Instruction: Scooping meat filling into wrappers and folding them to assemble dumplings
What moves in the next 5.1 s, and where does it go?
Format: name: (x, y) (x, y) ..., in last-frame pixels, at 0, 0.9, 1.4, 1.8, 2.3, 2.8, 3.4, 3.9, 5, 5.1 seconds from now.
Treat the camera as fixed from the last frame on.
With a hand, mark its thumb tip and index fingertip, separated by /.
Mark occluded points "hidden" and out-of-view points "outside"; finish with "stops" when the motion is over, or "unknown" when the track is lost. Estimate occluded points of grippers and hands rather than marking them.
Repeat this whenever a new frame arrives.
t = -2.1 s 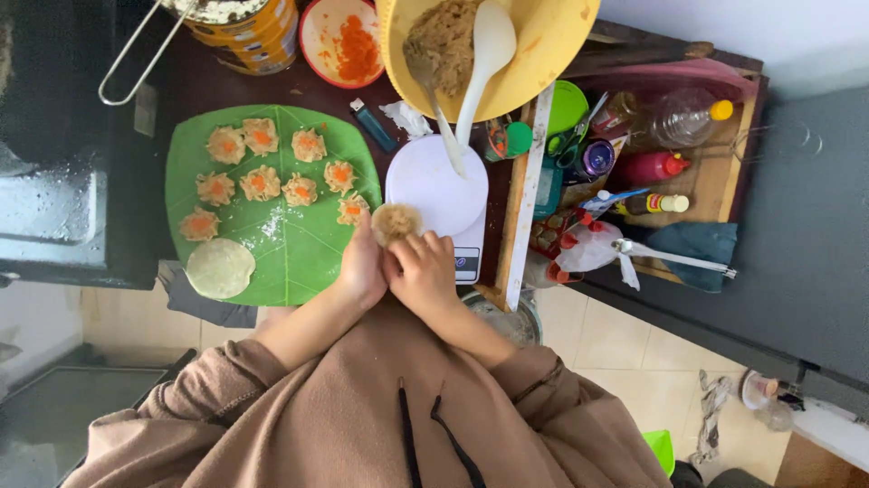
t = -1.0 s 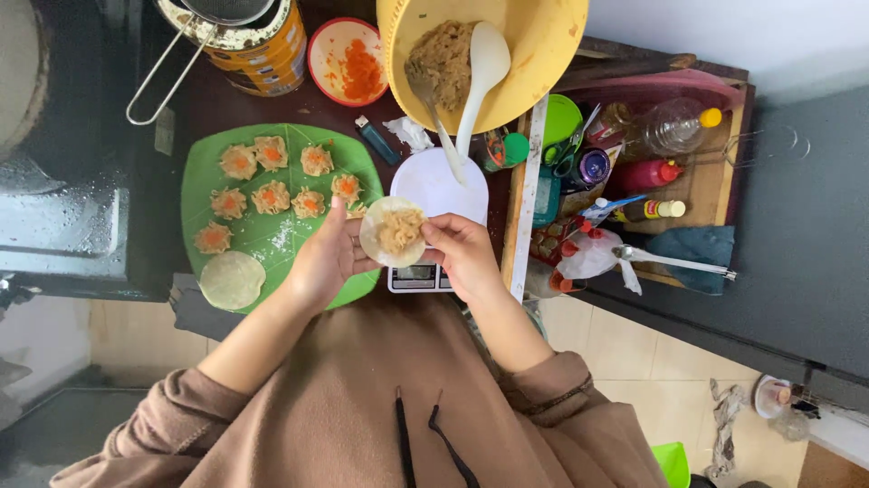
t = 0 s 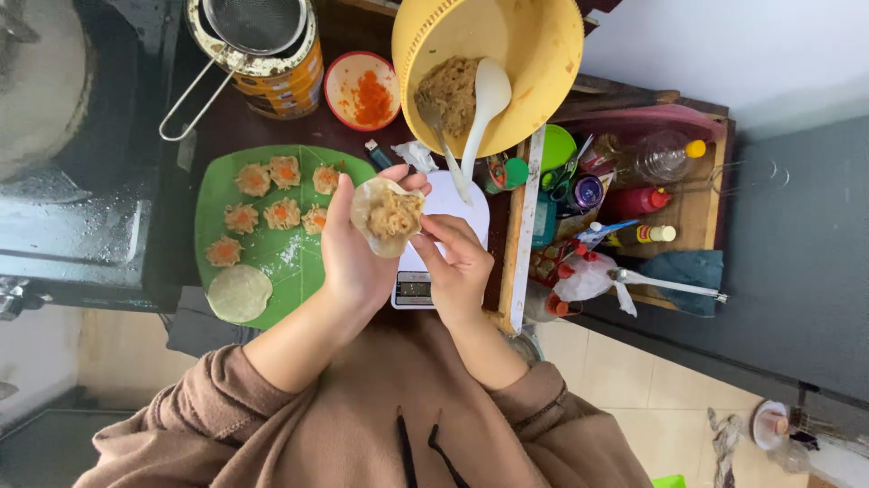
pleated meat dumpling: (388, 216) (388, 223) (391, 222) (379, 211) (396, 215) (407, 217) (419, 215) (431, 221) stops
left hand: (338, 179)/(403, 166) (346, 193)/(405, 166) (361, 198)/(406, 167) (346, 182)/(391, 158) (364, 191)/(401, 170) (371, 199)/(403, 185) (388, 213)/(409, 192) (392, 213)/(413, 200) (407, 213)/(424, 199) (412, 211)/(425, 185)
right hand: (412, 237)/(423, 215) (412, 228)/(414, 218) (412, 220)/(415, 210) (418, 231)/(424, 218) (436, 222)/(436, 215) (431, 229)/(438, 219) (446, 218)/(446, 215) (454, 225)/(456, 224) (448, 234)/(456, 235) (453, 232)/(458, 234)

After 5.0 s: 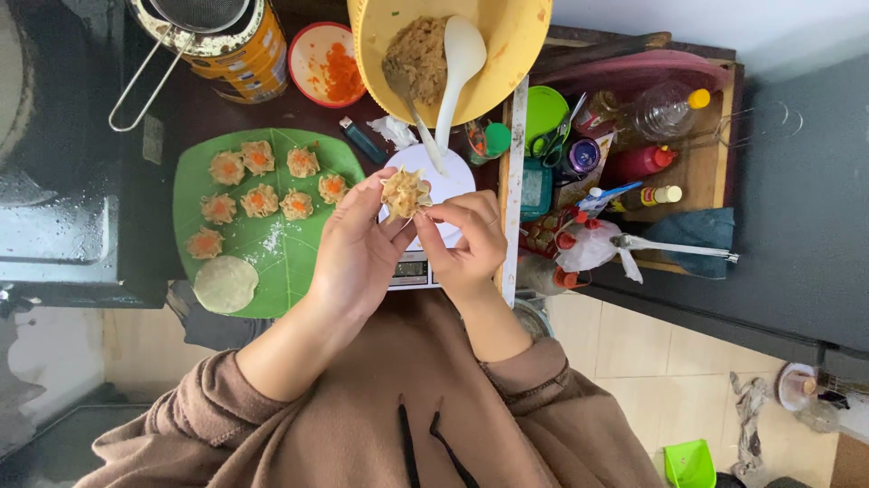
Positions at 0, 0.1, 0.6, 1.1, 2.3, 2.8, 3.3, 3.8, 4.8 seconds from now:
pleated meat dumpling: (405, 194) (405, 194) (361, 191) (350, 192) (369, 197) (368, 196) (367, 187) (371, 192) (366, 196)
metal fork: (415, 115) (415, 115) (415, 115) (407, 74) (412, 215) (422, 211) (412, 209) (413, 206) (406, 220)
left hand: (374, 188)/(393, 172) (378, 185)/(393, 158) (337, 176)/(360, 160) (333, 174)/(359, 155) (347, 180)/(372, 162) (345, 174)/(369, 159) (340, 172)/(369, 156) (346, 177)/(369, 165) (340, 176)/(364, 163)
right hand: (418, 207)/(425, 207) (422, 205)/(427, 206) (454, 164)/(459, 158) (444, 138)/(438, 93) (459, 232)/(450, 225) (466, 231)/(452, 226) (461, 235)/(446, 227) (449, 224)/(444, 220) (448, 241)/(441, 241)

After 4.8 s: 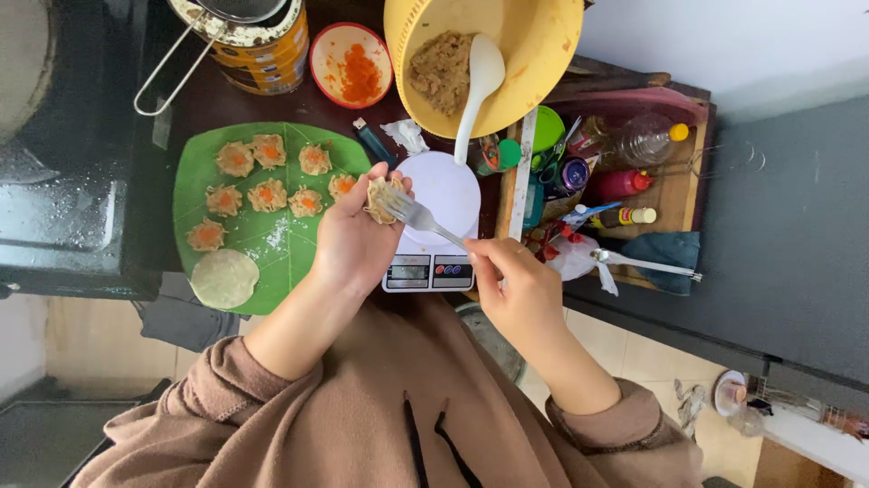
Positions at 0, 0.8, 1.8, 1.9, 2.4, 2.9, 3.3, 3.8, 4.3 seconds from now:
pleated meat dumpling: (386, 201) (389, 192) (371, 204) (359, 204) (337, 233) (347, 254) (347, 269) (321, 270) (260, 284)
metal fork: (437, 229) (430, 231) (461, 93) (456, 94) (457, 103) stops
left hand: (363, 179)/(385, 168) (348, 169)/(387, 157) (361, 178)/(372, 164) (343, 180)/(364, 167) (322, 212)/(351, 198) (335, 231)/(365, 217) (317, 241)/(359, 237) (267, 292)/(271, 270) (241, 265)/(271, 251)
right hand: (473, 251)/(467, 250) (478, 262)/(464, 253) (482, 122)/(479, 100) (471, 124)/(477, 87) (415, 194)/(418, 196) (367, 251)/(364, 248) (343, 302)/(347, 233) (319, 285)/(306, 263) (275, 198)/(275, 174)

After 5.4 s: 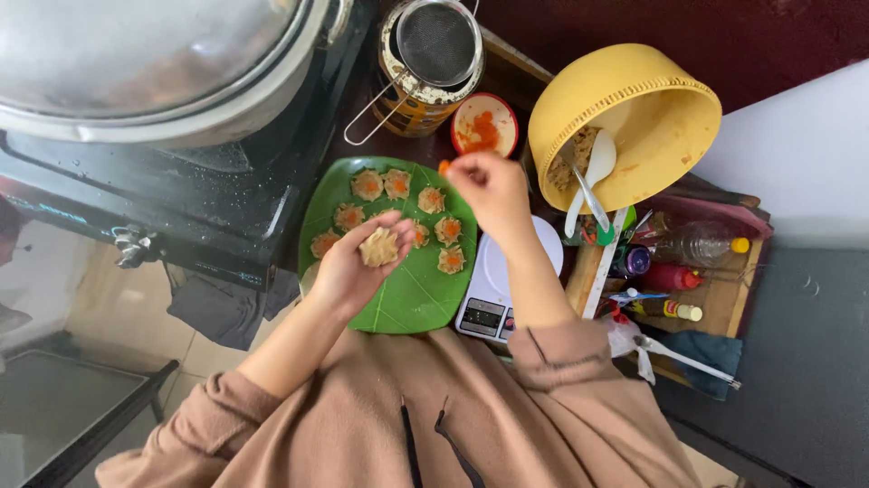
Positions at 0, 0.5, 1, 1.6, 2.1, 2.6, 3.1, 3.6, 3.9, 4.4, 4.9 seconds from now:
pleated meat dumpling: (379, 247) (414, 237) (406, 242) (387, 246) (388, 294) (364, 254) stops
round dumpling wrapper: (324, 284) (324, 284) (324, 284) (324, 284) (324, 284) (324, 284) (330, 285) (331, 285) (346, 294) (469, 225) (507, 212)
metal fork: (584, 187) (584, 187) (584, 187) (584, 187) (584, 187) (584, 187) (584, 187) (584, 187) (584, 187) (584, 187) (566, 167)
pinch of grated carrot: (444, 167) (423, 239) (410, 242) (391, 247) (394, 295) (365, 254) stops
left hand: (374, 224)/(398, 215) (409, 216)/(432, 201) (399, 221)/(424, 208) (379, 225)/(405, 212) (341, 265)/(398, 263) (319, 294)/(310, 301) (315, 301)/(306, 312) (307, 297)/(300, 301) (343, 303)/(335, 305) (407, 226)/(435, 232) (495, 192)/(513, 185)
right hand: (442, 173)/(447, 170) (429, 242)/(436, 245) (465, 207)/(464, 214) (477, 175)/(466, 162) (382, 313)/(375, 280) (365, 270)/(360, 242) (384, 271)/(382, 253) (399, 278)/(397, 259) (400, 283)/(397, 265) (457, 238)/(457, 241) (577, 194)/(591, 191)

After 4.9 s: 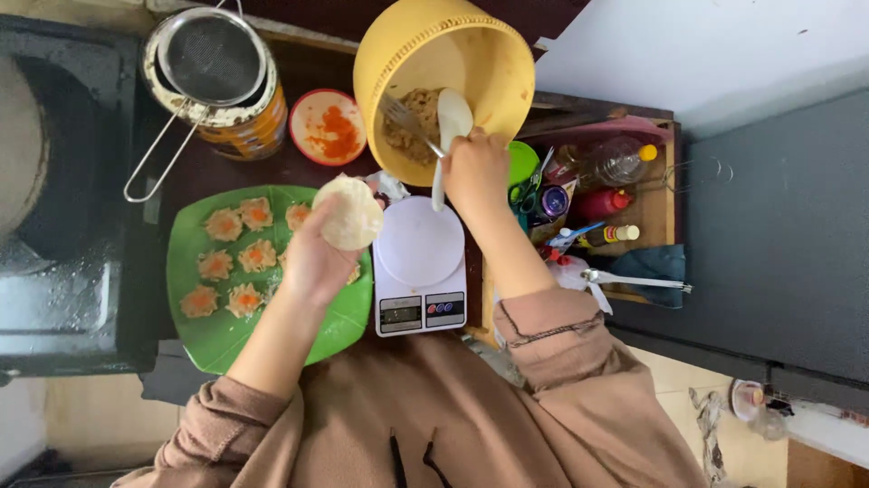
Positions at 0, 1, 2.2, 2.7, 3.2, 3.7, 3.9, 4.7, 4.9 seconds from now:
round dumpling wrapper: (348, 213) (371, 186) (381, 190) (423, 172) (437, 173) (423, 158) (436, 171) (395, 249) (397, 259)
metal fork: (426, 140) (428, 148) (449, 163) (465, 185) (454, 194) (487, 220) (478, 194) (418, 140) (422, 143)
left hand: (332, 196)/(357, 180) (348, 171)/(376, 151) (351, 167)/(375, 152) (388, 144)/(415, 128) (394, 145)/(431, 130) (384, 139)/(417, 123) (401, 148)/(434, 133) (357, 217)/(401, 216) (368, 222)/(412, 224)
right hand: (447, 163)/(460, 155) (437, 191)/(437, 178) (482, 201)/(471, 192) (495, 225)/(488, 213) (478, 231)/(473, 213) (514, 250)/(507, 239) (501, 233)/(498, 221) (446, 162)/(443, 140) (462, 185)/(455, 164)

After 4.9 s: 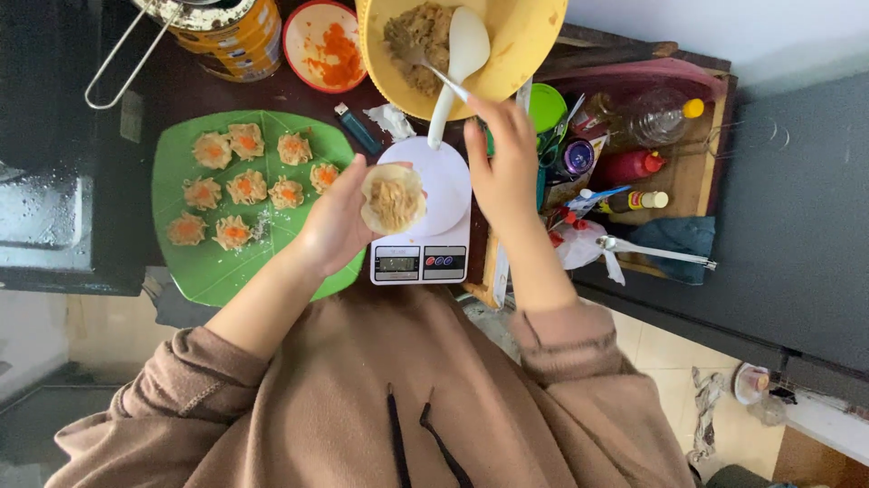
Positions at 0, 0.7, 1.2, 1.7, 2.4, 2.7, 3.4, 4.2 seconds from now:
round dumpling wrapper: (391, 199) (414, 201) (423, 187) stops
metal fork: (434, 72) (451, 81) (451, 81) (451, 81) (451, 81) (436, 66) (453, 80) (444, 117)
left hand: (362, 155)/(414, 163) (410, 167)/(412, 186) (400, 156)/(410, 169) (304, 193)/(327, 184) (288, 202)/(308, 189) (348, 169)/(366, 159) (379, 106)/(367, 66) (364, 110)/(361, 80)
right hand: (472, 122)/(466, 96) (443, 198)/(437, 187) (443, 186)/(443, 175) (470, 227)/(468, 206) (483, 146)/(484, 127) (479, 100)/(469, 75) (481, 126)/(478, 95) (467, 149)/(456, 132)

